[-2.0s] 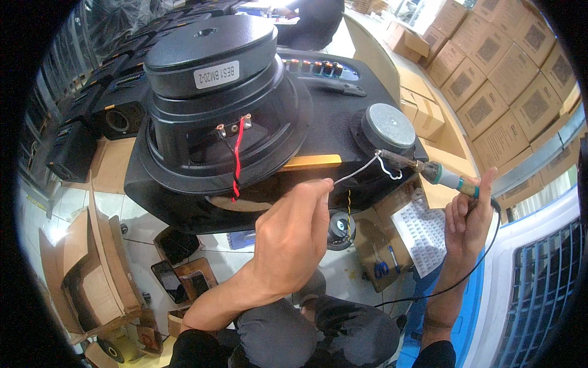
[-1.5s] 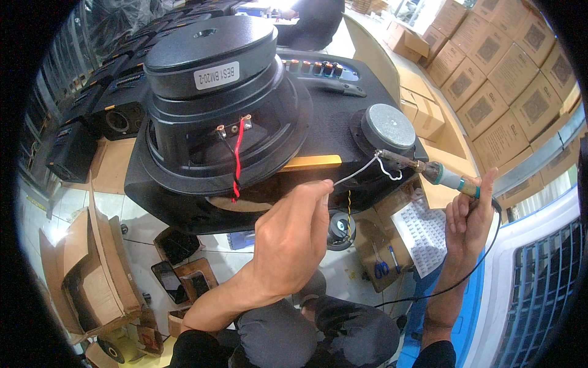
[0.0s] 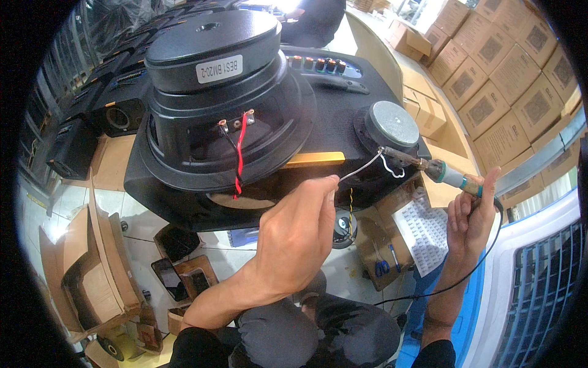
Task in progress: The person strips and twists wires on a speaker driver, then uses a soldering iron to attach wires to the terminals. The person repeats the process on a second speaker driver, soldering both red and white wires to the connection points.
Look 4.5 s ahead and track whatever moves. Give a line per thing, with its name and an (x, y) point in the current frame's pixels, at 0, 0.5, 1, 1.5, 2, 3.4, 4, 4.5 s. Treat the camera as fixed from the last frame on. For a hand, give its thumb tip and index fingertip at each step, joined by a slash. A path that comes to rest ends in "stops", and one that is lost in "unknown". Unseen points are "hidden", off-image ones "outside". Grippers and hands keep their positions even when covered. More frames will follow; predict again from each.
soldering iron with teal collar: (443, 173) (443, 172) (443, 173) (443, 172) (446, 172) (337, 253) stops
piece of solder wire: (360, 168) (358, 165) (355, 168) (355, 170) (354, 172) (238, 238) hidden hidden
left hand: (330, 192)/(332, 180) (325, 198)/(327, 179) (322, 203)/(322, 182) (320, 203)/(321, 184) (317, 200)/(322, 186) (240, 256)/(236, 253) (240, 269)/(238, 267) (258, 264)/(256, 261)
right hand: (500, 171)/(464, 177) (501, 171)/(464, 177) (496, 171)/(467, 176) (492, 167)/(467, 176) (494, 169)/(467, 176) (331, 272)/(335, 262) (340, 254)/(338, 240) (476, 169)/(475, 152)

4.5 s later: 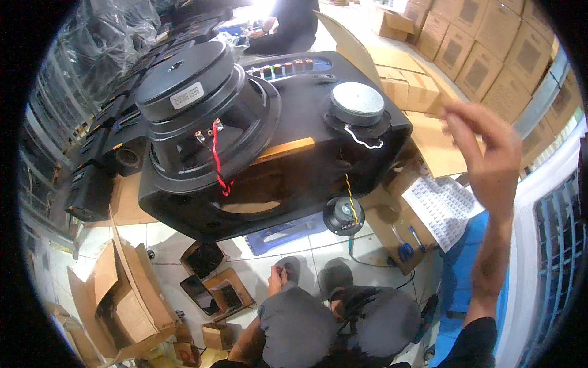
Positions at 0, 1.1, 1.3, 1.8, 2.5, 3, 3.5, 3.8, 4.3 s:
soldering iron with teal collar: (351, 243) (351, 243) (351, 243) (351, 243) (351, 243) (363, 242) (376, 242) (478, 228) (350, 50)
piece of solder wire: hidden hidden hidden hidden hidden hidden (198, 276) (155, 206) (179, 130)
left hand: (284, 269)/(281, 266) (272, 271)/(269, 270) (260, 285)/(257, 283) (258, 299)/(255, 298) (236, 298)/(235, 297) (249, 298)/(248, 298) (198, 296)/(193, 290) (130, 245)/(123, 238) (153, 159)/(149, 145)
right hand: (454, 123)/(449, 107) (397, 253)/(389, 256) (388, 259)/(376, 264) (388, 261)/(375, 266) (378, 253)/(379, 246) (352, 242)/(350, 239) (386, 250)/(386, 243) (498, 228)/(502, 217) (413, 12)/(389, 29)

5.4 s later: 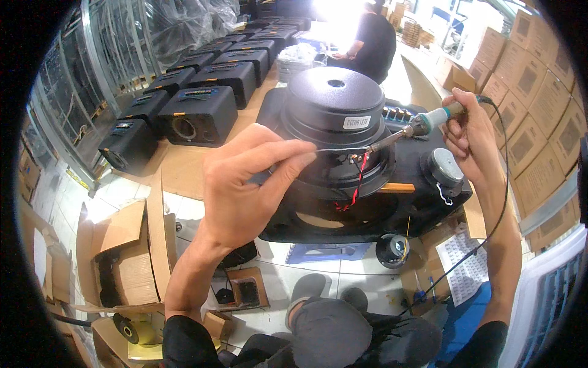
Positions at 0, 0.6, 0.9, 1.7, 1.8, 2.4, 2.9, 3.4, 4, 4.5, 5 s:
soldering iron with teal collar: (429, 121) (427, 115) (426, 112) (424, 112) (423, 112) (422, 113) (421, 114) (422, 115) (422, 116) (421, 116) (415, 115)
piece of solder wire: (339, 149) (343, 148) (345, 149) (324, 147) (319, 146) (317, 149) (328, 147) (329, 148) (328, 148) (327, 148) (314, 151)
left hand: (300, 157)/(305, 143) (303, 159)/(311, 145) (307, 159)/(315, 146) (283, 161)/(288, 146) (280, 161)/(285, 146) (277, 163)/(282, 149) (287, 162)/(293, 147) (289, 163)/(294, 146) (288, 162)/(294, 147) (287, 161)/(292, 146) (277, 165)/(280, 151)

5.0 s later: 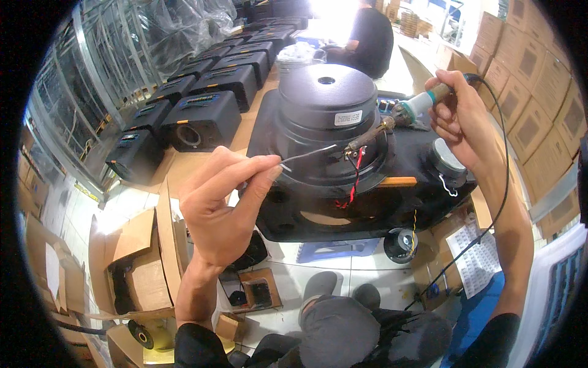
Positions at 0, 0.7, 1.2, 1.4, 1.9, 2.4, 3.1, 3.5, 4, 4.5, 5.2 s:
piece of solder wire: (308, 155) (321, 159) (322, 159) (323, 160) (323, 159) (316, 159) (325, 163) stops
left hand: (272, 170)/(273, 157) (286, 176)/(289, 160) (286, 177)/(291, 161) (289, 175)/(293, 162) (288, 176)/(290, 160) (280, 178)/(282, 163) (291, 179)/(295, 164) (288, 177)/(292, 164) (289, 177)/(293, 163) stops

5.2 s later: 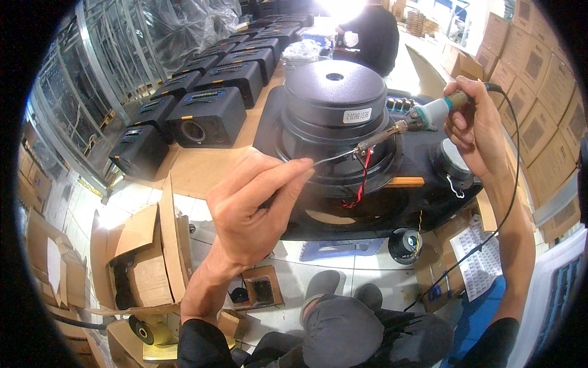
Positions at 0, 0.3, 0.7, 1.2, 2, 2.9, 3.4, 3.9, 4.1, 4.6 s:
soldering iron with teal collar: (428, 114) (429, 114) (430, 114) (436, 114) (450, 103) (451, 102) (451, 101) (450, 101) (452, 101) (445, 97)
piece of solder wire: (334, 158) (336, 159) (322, 155) (306, 186) (318, 234) (334, 165) (342, 163) (345, 161) (341, 160) hidden
left hand: (300, 175)/(305, 160) (301, 176)/(306, 160) (288, 176)/(290, 160) (273, 205)/(271, 192) (294, 251)/(286, 236) (310, 186)/(305, 171) (319, 181)/(317, 169) (322, 180)/(321, 167) (318, 179)/(314, 166) unknown
right hand: (463, 79)/(444, 94) (462, 77)/(446, 93) (463, 79)/(445, 94) (470, 77)/(453, 92) (473, 57)/(461, 72) (477, 59)/(463, 74) (477, 55)/(465, 75) (477, 52)/(465, 73) (479, 53)/(466, 73) (473, 47)/(466, 66)

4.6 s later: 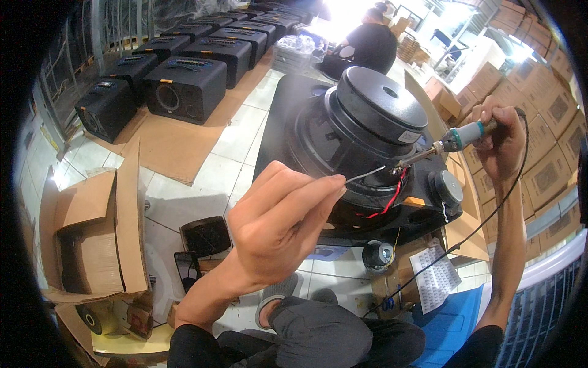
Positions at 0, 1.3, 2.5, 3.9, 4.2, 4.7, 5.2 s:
soldering iron with teal collar: (460, 137) (459, 129) (495, 281) (374, 312) (372, 308) (376, 315) (347, 287)
right hand: (496, 108)/(486, 119) (495, 95)/(484, 111) (507, 302)/(505, 293) (385, 317)/(381, 312) (382, 313)/(378, 309) (378, 323)/(374, 319) (341, 299)/(343, 292)

